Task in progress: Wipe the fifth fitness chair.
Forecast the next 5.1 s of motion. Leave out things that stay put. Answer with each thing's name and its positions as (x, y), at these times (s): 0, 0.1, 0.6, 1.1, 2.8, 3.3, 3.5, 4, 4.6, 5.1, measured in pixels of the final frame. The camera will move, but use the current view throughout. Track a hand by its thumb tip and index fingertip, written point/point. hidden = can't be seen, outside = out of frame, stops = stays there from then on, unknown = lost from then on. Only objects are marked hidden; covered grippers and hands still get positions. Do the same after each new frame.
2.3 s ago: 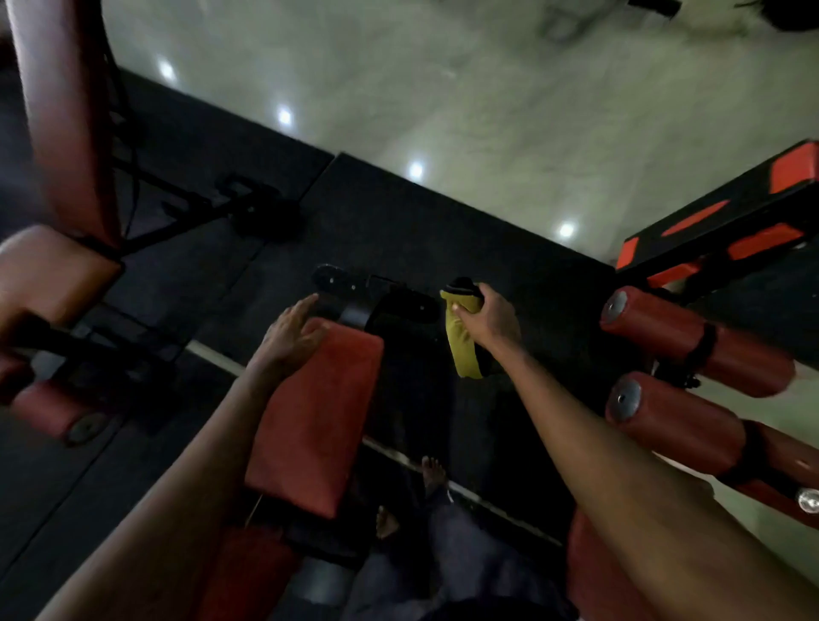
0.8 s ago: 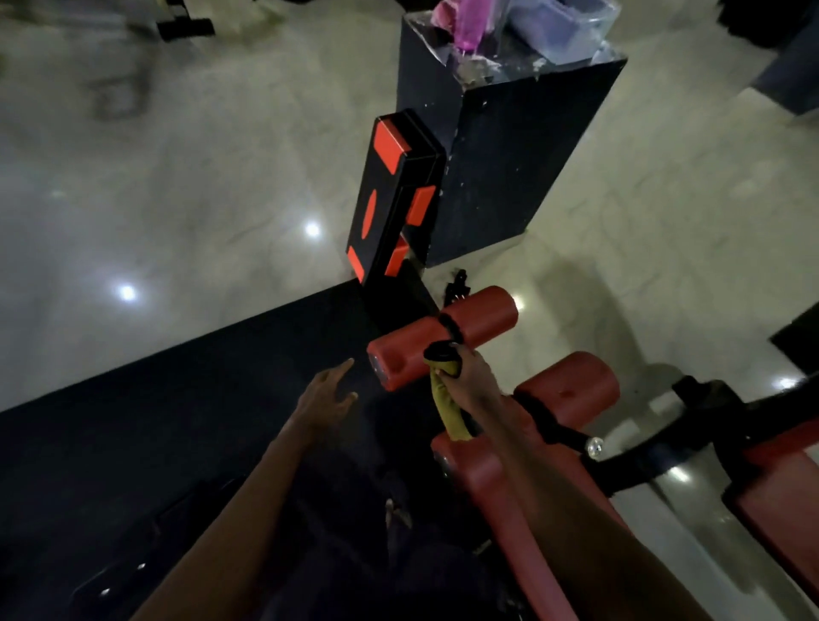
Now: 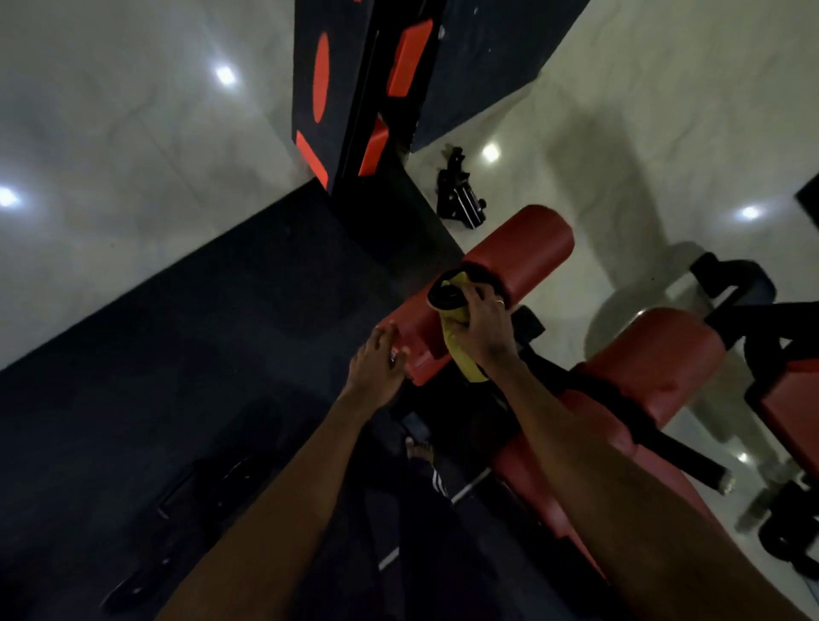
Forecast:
yellow and black cleaning cloth: (458, 320) (446, 322) (451, 318) (432, 340) (443, 306) (430, 303) (414, 304) (403, 323) (446, 361) (447, 377)
left hand: (405, 350)/(389, 323) (411, 348)/(391, 323) (408, 349)/(389, 323) (399, 354)/(380, 324) (402, 345)/(382, 319) (398, 359)/(374, 323) (389, 367)/(369, 336) (344, 323)/(356, 319) (465, 312)/(443, 275) (469, 322)/(443, 276)
right hand: (447, 324)/(456, 288) (435, 325)/(447, 291) (437, 320)/(451, 289) (424, 344)/(432, 307) (430, 293)/(439, 263) (415, 295)/(425, 269) (389, 302)/(397, 283) (398, 339)/(405, 308) (443, 365)/(468, 346) (461, 355)/(463, 349)

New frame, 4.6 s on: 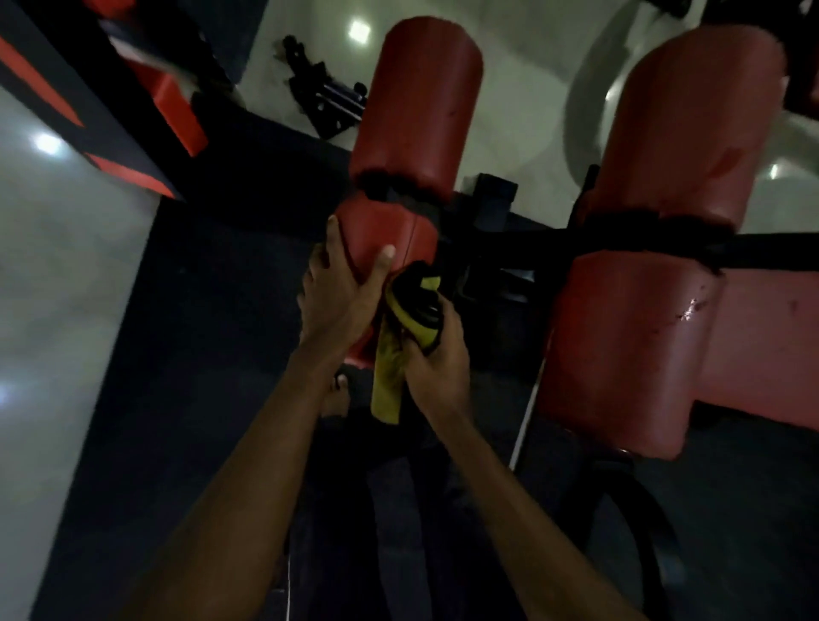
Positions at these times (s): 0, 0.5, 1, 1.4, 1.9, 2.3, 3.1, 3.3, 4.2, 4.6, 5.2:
yellow and black cleaning cloth: (407, 327) (422, 342) (425, 310) (369, 237) (318, 241) (328, 232) (427, 133) (426, 105) (462, 145) (474, 126) (446, 83)
left hand: (387, 250)/(332, 219) (400, 260)/(331, 220) (393, 256)/(333, 221) (328, 299)/(315, 274) (283, 363)/(297, 362) (244, 349)/(252, 346) (372, 160)/(347, 143) (383, 149)/(347, 141) (391, 149)/(355, 136) (385, 153)/(352, 137) (382, 150)/(350, 138)
right hand: (406, 334)/(422, 288) (423, 302)/(419, 295) (449, 297)/(447, 276) (364, 267)/(363, 210) (290, 277)/(300, 270) (333, 251)/(318, 208) (401, 135)/(427, 85) (403, 102)/(430, 56) (468, 110)/(470, 114) (479, 102)/(477, 95) (434, 74)/(453, 26)

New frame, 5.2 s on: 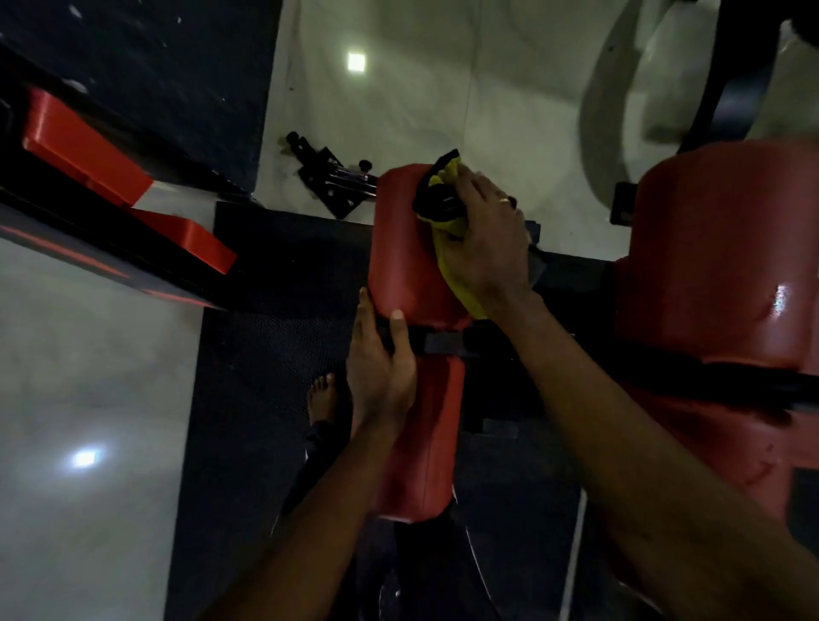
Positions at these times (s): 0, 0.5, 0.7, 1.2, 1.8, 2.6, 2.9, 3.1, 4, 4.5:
yellow and black cleaning cloth: (450, 225) (402, 238) (401, 237) (390, 237) (441, 240) (490, 269) (497, 275) (523, 296) outside outside
left hand: (397, 310)/(364, 288) (384, 376)/(357, 345) (399, 388)/(352, 349) (394, 390)/(352, 351) (362, 287)/(361, 258) (418, 238)/(387, 207) (420, 237)/(388, 204) (407, 239)/(389, 208) outside/(308, 458) outside
right hand: (437, 221)/(449, 170) (382, 249)/(378, 203) (346, 260)/(355, 252) (358, 247)/(358, 222) (426, 234)/(447, 196) (485, 236)/(486, 227) (492, 233)/(506, 227) (515, 246)/(531, 236) unknown

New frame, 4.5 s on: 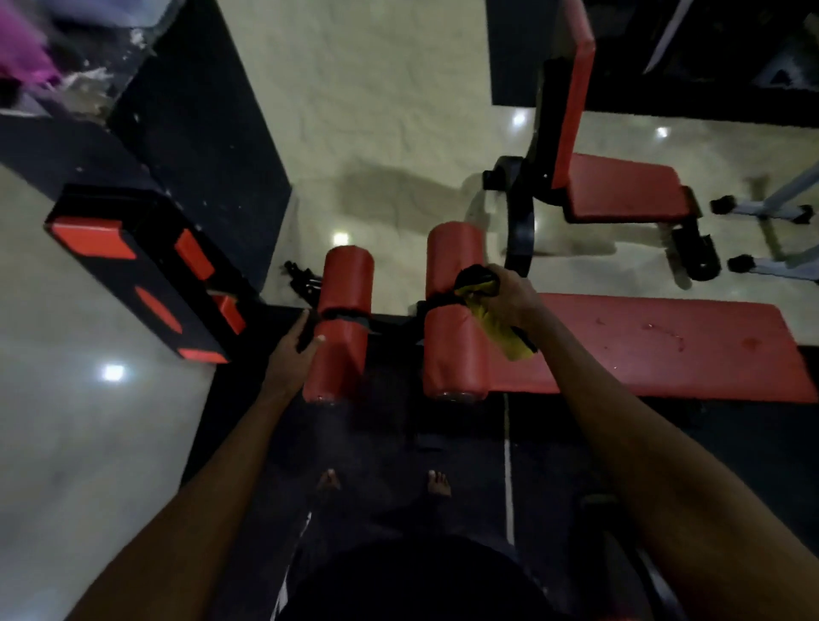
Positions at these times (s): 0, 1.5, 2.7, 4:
yellow and black cleaning cloth: (491, 307) (468, 340) (456, 353) (447, 341)
left hand: (323, 339)/(305, 314) (477, 383)/(444, 388) (468, 387)/(434, 393) (429, 402)/(429, 395)
right hand: (476, 298)/(484, 276) (466, 345)/(449, 321) (444, 358)/(428, 339) (435, 345)/(426, 321)

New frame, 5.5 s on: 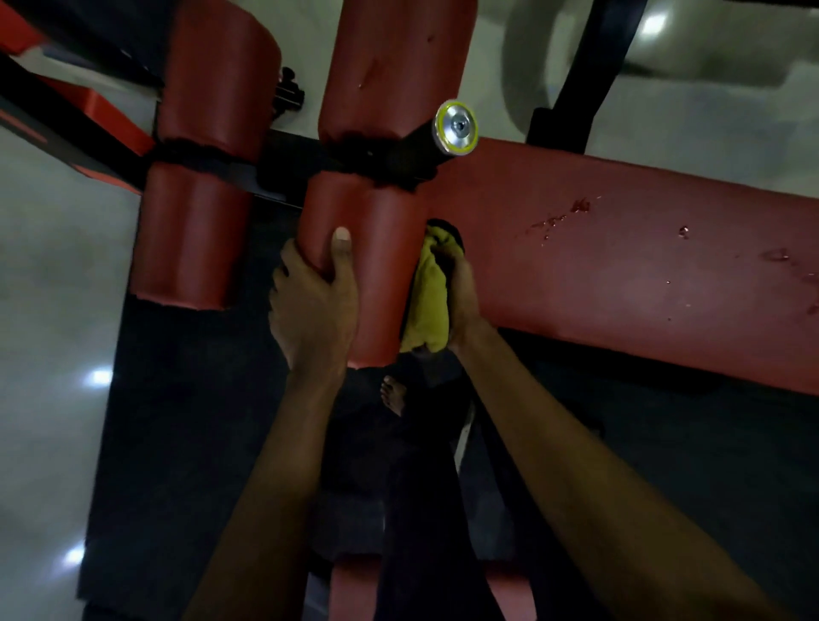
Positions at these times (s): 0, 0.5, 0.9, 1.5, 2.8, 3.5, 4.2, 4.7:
yellow and black cleaning cloth: (430, 288) (387, 245) (379, 228) (555, 75) (384, 9) (348, 96) (348, 8) (402, 27)
left hand: (342, 234)/(300, 241) (291, 250)/(281, 236) (303, 252)/(286, 239) (338, 150)/(300, 135) (335, 167)/(311, 177) (347, 192)/(305, 197) (340, 187)/(303, 196) (339, 187)/(300, 189)
right hand: (433, 250)/(414, 253) (370, 275)/(376, 215) (379, 260)/(361, 197) (541, 74)/(558, 6) (384, 21)/outside (312, 111)/(293, 82) (317, 10)/outside (383, 30)/outside

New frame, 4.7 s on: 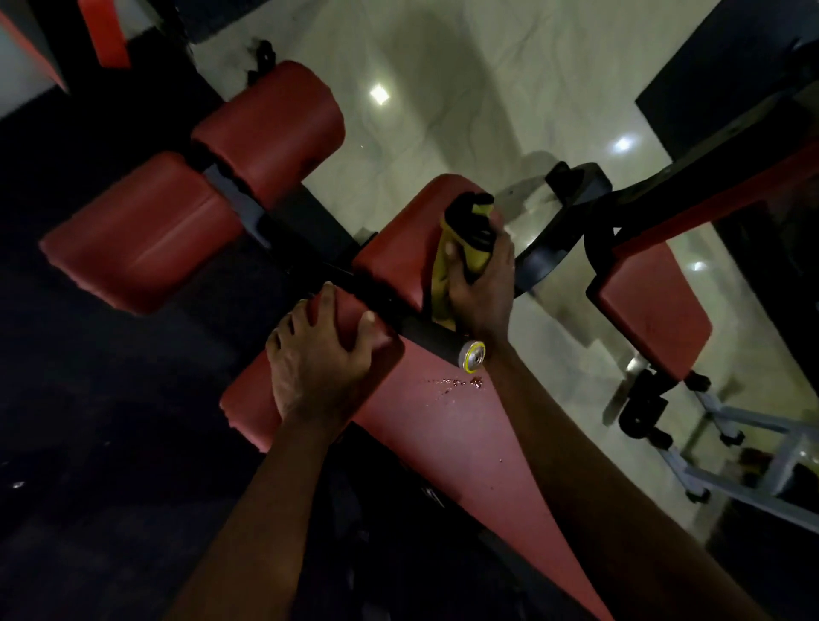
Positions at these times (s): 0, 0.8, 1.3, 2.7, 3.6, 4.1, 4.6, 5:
yellow and black cleaning cloth: (462, 251) (468, 296) (474, 266) (519, 429) (493, 387) (459, 354) (421, 315) (412, 318)
left hand: (364, 318)/(323, 289) (427, 285)/(400, 233) (425, 281)/(399, 231) (390, 326)/(374, 286) (379, 394)/(351, 381) unknown
right hand: (453, 248)/(486, 223) (479, 273)/(468, 270) (476, 263)/(498, 239) (513, 418)/(524, 393) (481, 381)/(499, 359) unknown

